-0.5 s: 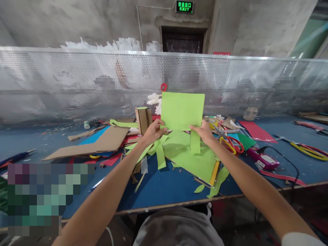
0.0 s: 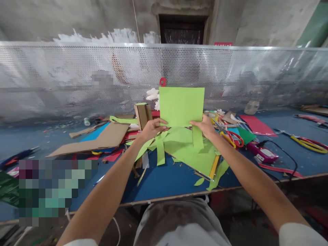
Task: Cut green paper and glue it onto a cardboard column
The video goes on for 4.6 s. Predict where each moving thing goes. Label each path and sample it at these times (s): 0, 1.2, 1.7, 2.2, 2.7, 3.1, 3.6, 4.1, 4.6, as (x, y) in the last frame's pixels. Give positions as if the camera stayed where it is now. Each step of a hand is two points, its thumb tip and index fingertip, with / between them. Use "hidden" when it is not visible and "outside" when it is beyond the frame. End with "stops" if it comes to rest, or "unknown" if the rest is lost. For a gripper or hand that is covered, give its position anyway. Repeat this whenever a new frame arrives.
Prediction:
light green paper sheet with a strip tail: (181, 107) (181, 135) stops
left hand: (168, 128)/(166, 125) (164, 146)/(168, 146) (164, 144)/(167, 146) (159, 144)/(167, 147) (156, 148)/(166, 149) (164, 149)/(173, 147) (170, 152)/(177, 147) (175, 153)/(180, 148) (176, 153)/(181, 147)
right hand: (189, 122)/(193, 116) (191, 142)/(191, 122) (192, 142)/(188, 127) (196, 143)/(186, 142) (195, 144)/(187, 146) (191, 146)/(187, 146) (192, 144)/(187, 146) (196, 145)/(188, 147) (194, 146)/(187, 148)

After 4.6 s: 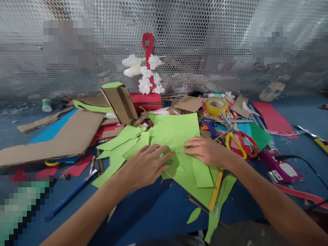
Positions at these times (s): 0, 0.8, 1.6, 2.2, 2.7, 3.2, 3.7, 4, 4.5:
pink pen: (176, 112) hidden hidden hidden hidden hidden (165, 116) (170, 112) (160, 123)
left hand: (166, 165)/(174, 154) (179, 162)/(181, 149) (184, 164)/(182, 149) (182, 164)/(182, 148) (181, 167)/(185, 151) (179, 163)/(182, 148) unknown
right hand: (192, 152)/(182, 154) (199, 142)/(189, 144) (209, 130)/(206, 116) (211, 130)/(211, 114) (206, 119)/(208, 113) (180, 113)/(179, 113) (158, 111)/(160, 106) (160, 100)/(159, 104) (149, 128)/(149, 125)

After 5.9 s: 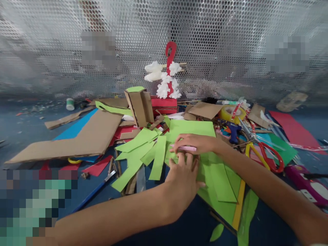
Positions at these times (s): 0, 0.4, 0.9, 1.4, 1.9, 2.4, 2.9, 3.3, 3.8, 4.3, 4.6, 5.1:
pink pen: (187, 148) (186, 146) (187, 145) (187, 146) (187, 145) (186, 143) (178, 139) (177, 143) (186, 151) (186, 152) (186, 150) (180, 136)
left hand: (201, 181)/(196, 156) (197, 178)/(195, 156) (194, 180)/(193, 159) (189, 179)/(188, 160) (199, 189)/(194, 157) (200, 186)/(194, 157) (202, 187)/(193, 157) (201, 187)/(192, 159) (204, 192)/(190, 158) (206, 194)/(191, 158) (204, 188)/(186, 158) (203, 187)/(187, 155)
right hand: (181, 153)/(175, 155) (184, 152)/(175, 154) (184, 150)/(175, 153) (182, 152)/(175, 153) (180, 152)/(175, 153) (177, 148)/(171, 148) (170, 146)/(168, 147) (171, 150)/(167, 151) (177, 153)/(167, 155) (179, 154)/(168, 154) (178, 154)/(167, 153) (171, 144)/(167, 145)

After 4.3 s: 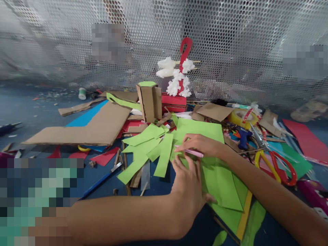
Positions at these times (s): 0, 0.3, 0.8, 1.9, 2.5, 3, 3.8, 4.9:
pink pen: (193, 152) (193, 151) (189, 136) (184, 140) (186, 139) (190, 137) (192, 136) (195, 137)
left hand: (210, 198)/(196, 159) (208, 192)/(192, 159) (207, 190)/(193, 156) (205, 189)/(194, 157) (205, 189)/(194, 158) (203, 188)/(194, 157) stops
right hand: (185, 153)/(175, 153) (184, 154)/(174, 152) (179, 143)/(174, 143) (179, 147)/(177, 147) (181, 147)/(180, 147) (186, 146)/(185, 147) (191, 146)/(191, 146) (195, 147)/(193, 148)

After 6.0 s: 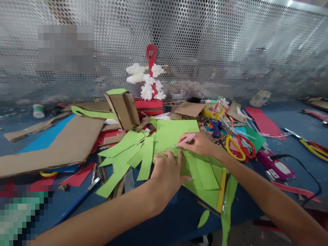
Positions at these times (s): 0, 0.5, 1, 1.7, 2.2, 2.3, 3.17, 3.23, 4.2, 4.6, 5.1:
pink pen: (187, 140) (189, 140) (191, 139) (194, 138) (199, 138) (200, 138) (202, 139) stops
left hand: (184, 177)/(180, 150) (183, 177)/(181, 150) (184, 176)/(181, 150) (186, 175)/(182, 150) (188, 174)/(182, 149) (188, 174)/(183, 149) (188, 173)/(187, 149) stops

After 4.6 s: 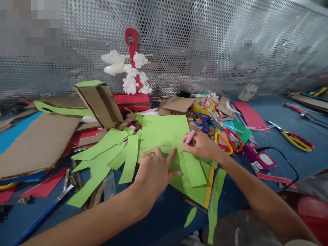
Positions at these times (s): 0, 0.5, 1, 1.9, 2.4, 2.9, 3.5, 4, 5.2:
light green paper sheet with a strip tail: (164, 135) (164, 135) (164, 135) (164, 135) (164, 135) (164, 135) (168, 132) (166, 127) (142, 103)
pink pen: (189, 138) (189, 136) (189, 135) (189, 136) (189, 136) (192, 134) (196, 127) (204, 125) (219, 116)
left hand: (174, 171)/(175, 146) (174, 171)/(175, 146) (175, 171)/(175, 146) (175, 172)/(175, 145) (174, 171)/(176, 146) (173, 170)/(175, 146) (155, 156)/(160, 143) unknown
right hand: (184, 144)/(185, 147) (184, 144)/(185, 147) (183, 140)/(184, 144) (184, 143)/(185, 146) (185, 144)/(186, 148) (185, 140)/(184, 143) (187, 134)/(187, 125) (192, 129)/(196, 123) (209, 112)/(201, 110)

